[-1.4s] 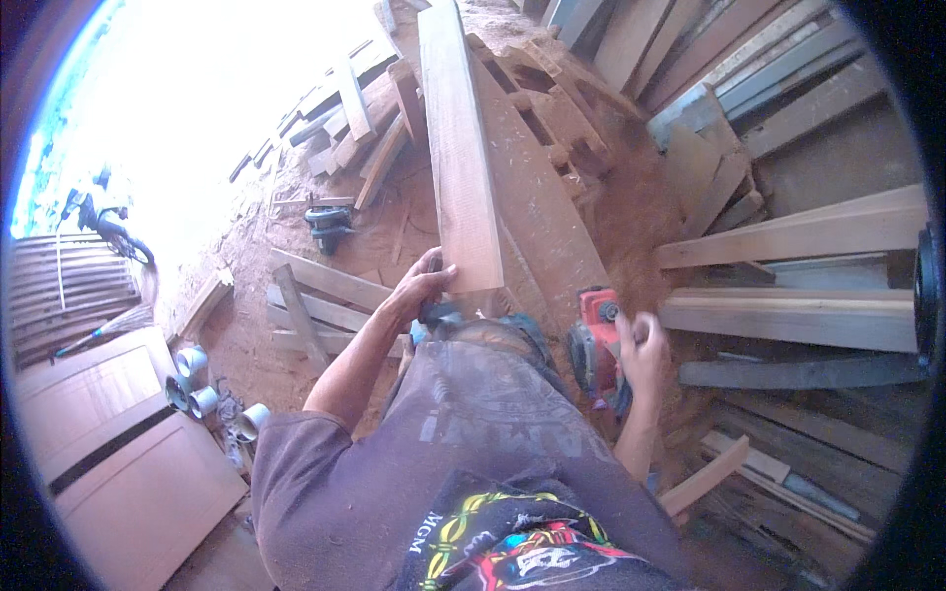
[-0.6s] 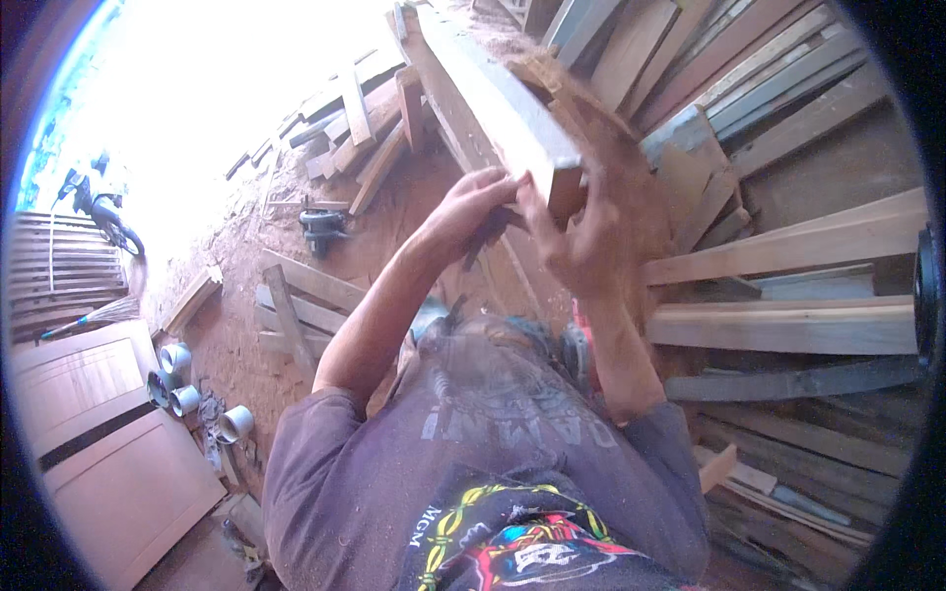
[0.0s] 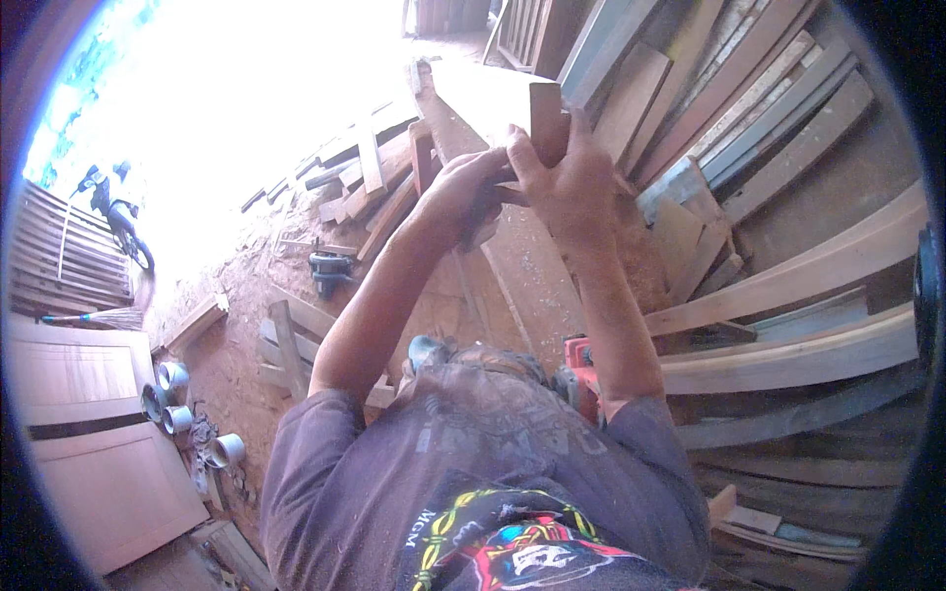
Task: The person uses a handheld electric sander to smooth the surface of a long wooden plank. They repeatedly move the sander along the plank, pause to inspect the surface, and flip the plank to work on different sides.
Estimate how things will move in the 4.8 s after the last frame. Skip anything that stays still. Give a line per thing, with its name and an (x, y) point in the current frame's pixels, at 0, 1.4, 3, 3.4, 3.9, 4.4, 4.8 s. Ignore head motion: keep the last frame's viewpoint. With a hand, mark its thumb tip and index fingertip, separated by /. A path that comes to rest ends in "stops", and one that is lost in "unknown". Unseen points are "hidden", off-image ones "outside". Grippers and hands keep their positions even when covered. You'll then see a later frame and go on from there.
long wooden plank: (500, 99) (504, 205) stops
red electric planer/sander: (582, 377) (582, 377) (536, 269) (512, 212) (479, 150) (458, 105) (454, 82)
metal try square: (485, 214) (449, 334) hidden hidden (447, 292) (448, 285) (449, 283)
left hand: (501, 144)/(520, 164) (482, 298)/(475, 306) (516, 284)/(498, 291) (503, 255)/(486, 258) (508, 257)/(489, 264) stops
right hand: (513, 132)/(552, 105) (566, 345)/(597, 316) (567, 273)/(565, 307) (542, 205)/(542, 239) (498, 126)/(502, 158) (464, 74)/(462, 96) (437, 22)/(436, 42)

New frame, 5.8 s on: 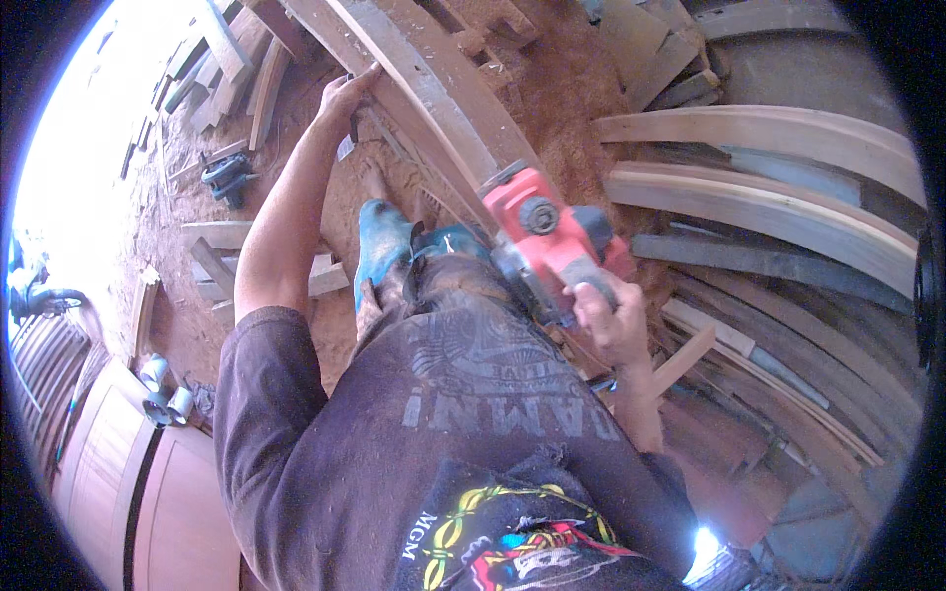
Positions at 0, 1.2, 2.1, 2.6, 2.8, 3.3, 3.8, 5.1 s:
red electric planer/sander: (550, 244) (485, 183) (479, 209) (465, 145) (432, 75) (512, 131) (605, 329) (525, 301)
metal try square: (349, 142) hidden (415, 243) (423, 251) (421, 251) (419, 244) hidden hidden
left hand: (380, 64)/(375, 82) (432, 121)/(408, 120) (484, 215)/(451, 205) (490, 235)/(456, 220) (488, 234)/(457, 225) (485, 222)/(454, 210) (454, 192)/(442, 191) (473, 219)/(455, 215)
right hand: (581, 284)/(570, 289) (523, 173)/(526, 210) (500, 156)/(490, 175) (478, 81)/(460, 99) outside/(420, 21) (605, 106)/(541, 95) (637, 335)/(612, 327) (546, 296)/(539, 309)

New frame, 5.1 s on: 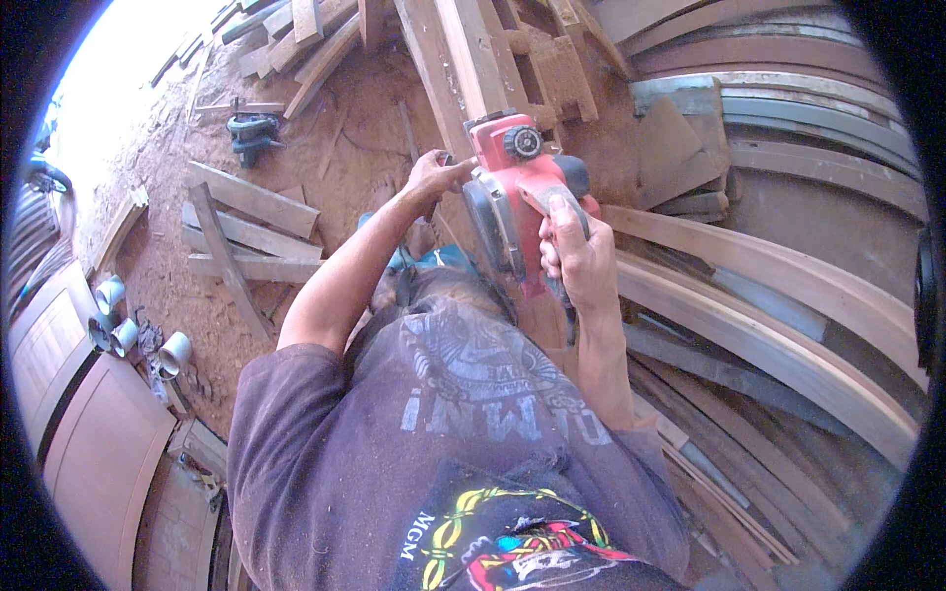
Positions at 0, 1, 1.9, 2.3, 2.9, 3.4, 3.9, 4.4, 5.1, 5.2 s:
long wooden plank: (476, 66) (476, 66) (476, 66) (476, 66) (476, 66) (476, 66) (495, 45) outside outside outside
red electric planer/sander: (525, 199) outside outside hidden (625, 307) (606, 350) (628, 392) stops
metal try square: hidden (388, 174) (401, 164) (404, 155) (397, 157) (398, 215) (440, 216) (493, 124) (476, 138) (478, 138)
left hand: (475, 159)/(456, 162) (471, 143)/(443, 140) (488, 136)/(452, 140) (490, 125)/(458, 127) (457, 100)/(439, 111) (435, 161)/(423, 169) (478, 176)/(469, 182) (562, 6)/(569, 65) outside/(544, 9) outside/(543, 5)
right hand: (555, 203)/(542, 233) (502, 2)/(498, 45) unknown

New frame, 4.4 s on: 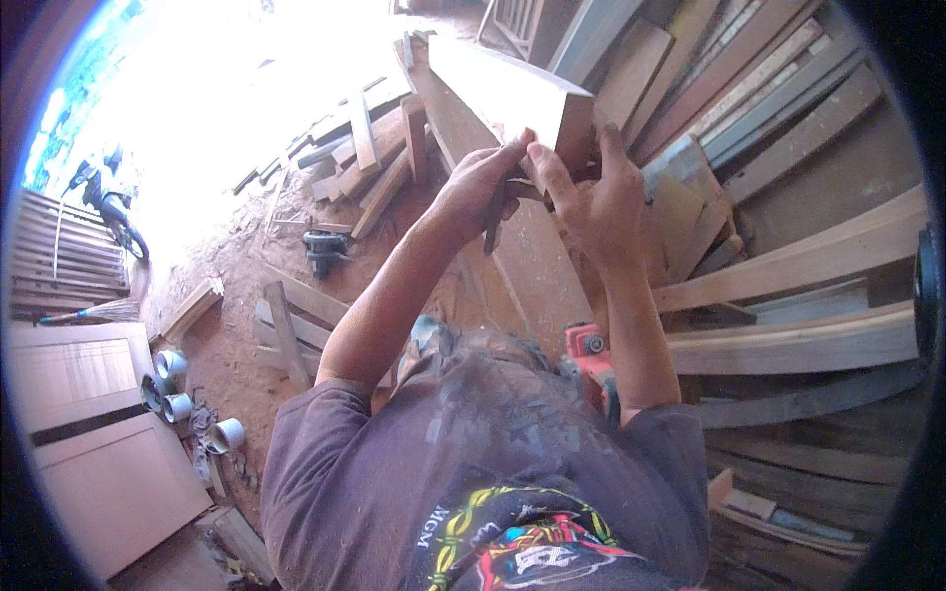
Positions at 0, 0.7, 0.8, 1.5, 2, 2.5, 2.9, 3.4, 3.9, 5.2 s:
long wooden plank: (514, 95) (508, 90) (507, 90) (483, 92) (507, 88) (489, 110) (492, 167) (489, 170) (493, 154) (468, 80)
metal try square: (500, 210) (490, 218) (491, 217) (478, 221) (477, 216) (439, 241) (389, 353) (397, 350) (519, 149) (450, 64)
left hand: (519, 134)/(537, 169) (491, 120)/(515, 138) (489, 120)/(514, 136) (468, 130)/(493, 140) (478, 116)/(499, 135) (449, 152)/(468, 171) (384, 328)/(391, 334) (402, 349)/(405, 342) (469, 196)/(469, 179) (428, 91)/(429, 87)
right hand: (537, 154)/(577, 108) (512, 122)/(561, 86) (510, 122)/(559, 84) (484, 130)/(537, 78) (501, 118)/(540, 97) (522, 179)/(554, 147) (519, 299)/(534, 274) (517, 293)/(532, 274) (508, 257)/(530, 225) (551, 323)/(574, 290)

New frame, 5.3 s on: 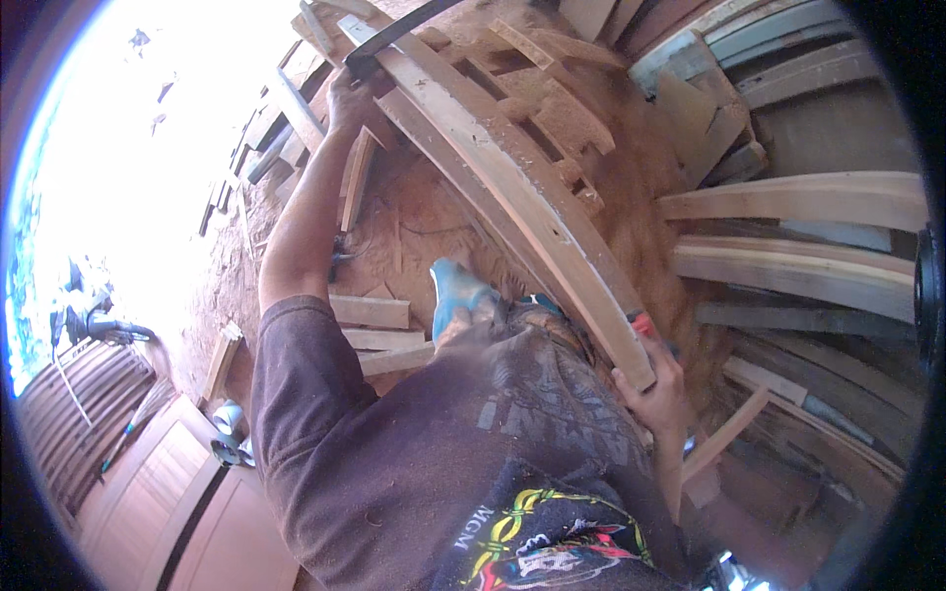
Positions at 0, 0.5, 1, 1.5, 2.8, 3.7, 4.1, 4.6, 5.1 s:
long wooden plank: (506, 177) (483, 165) (533, 216) stops
red electric planer/sander: (647, 332) (647, 332) (647, 332) (638, 353) (610, 321) (545, 238) (509, 190) (451, 120) (402, 64)
metal try square: (392, 33) (401, 77) (575, 232) (575, 216) (385, 252) (451, 241) (471, 220) (474, 197) (464, 176)
left hand: (376, 73)/(371, 61) (400, 118)/(394, 105) (534, 278)/(533, 268) (532, 267)/(531, 253) (417, 281)/(398, 275) (484, 237)/(473, 237) (512, 239)/(494, 222) (521, 225)/(492, 199) (528, 193)/(490, 191)
right hand: (619, 372)/(636, 335) (573, 314)/(593, 285) (635, 333)/(657, 303) (655, 365)/(638, 370) (635, 326)/(626, 346) (561, 214)/(561, 249) (513, 150)/(504, 179) (436, 62)/(436, 95) (379, 13)/(380, 41)

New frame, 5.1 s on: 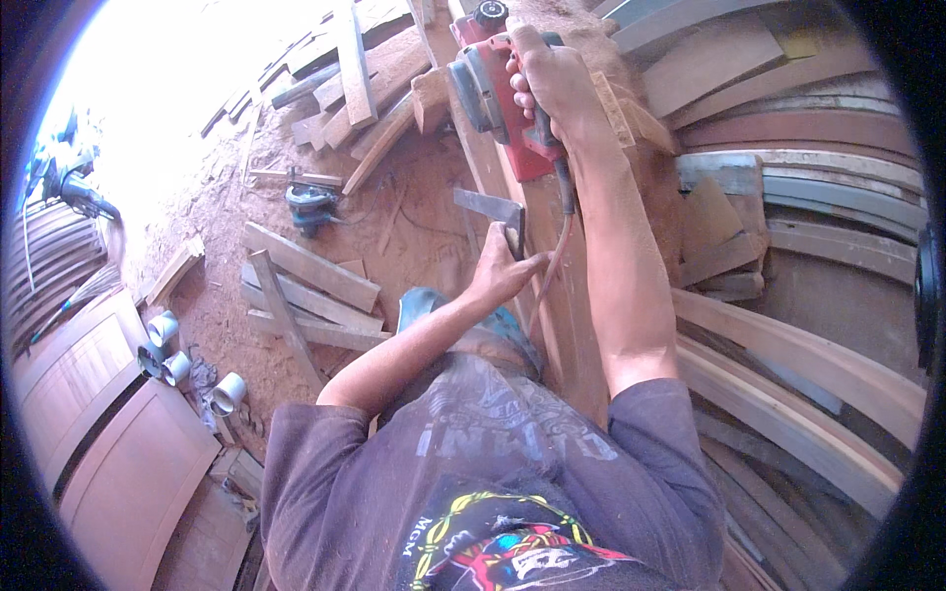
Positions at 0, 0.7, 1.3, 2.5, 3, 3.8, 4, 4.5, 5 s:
long wooden plank: (535, 199) (535, 199) (535, 199) (535, 199) (521, 218) (555, 269) (551, 261) (542, 238) (548, 253)
red electric planer/sander: (506, 89) outside (606, 166) (595, 416) (595, 416) (595, 416) (595, 416) (595, 416) hidden
metal try square: (497, 210) (495, 213) (502, 195) (388, 248) (577, 225) (507, 34) (497, 38) (482, 8) (484, 77)
left hand: (551, 255)/(514, 233) (555, 267)/(518, 244) (561, 245)/(524, 216) (400, 316)/(389, 286) (519, 259)/(521, 236) (461, 70)/(459, 48) (460, 72)/(457, 54) (441, 41)/(445, 29) (462, 128)/(457, 110)
right hand: (515, 26)/(494, 50) outside (681, 153)/(639, 167) (589, 402)/(615, 383) (535, 359)/(562, 336) (569, 457)/(597, 432) (571, 455)/(601, 429) (568, 457)/(598, 432) (567, 413)/(600, 386)

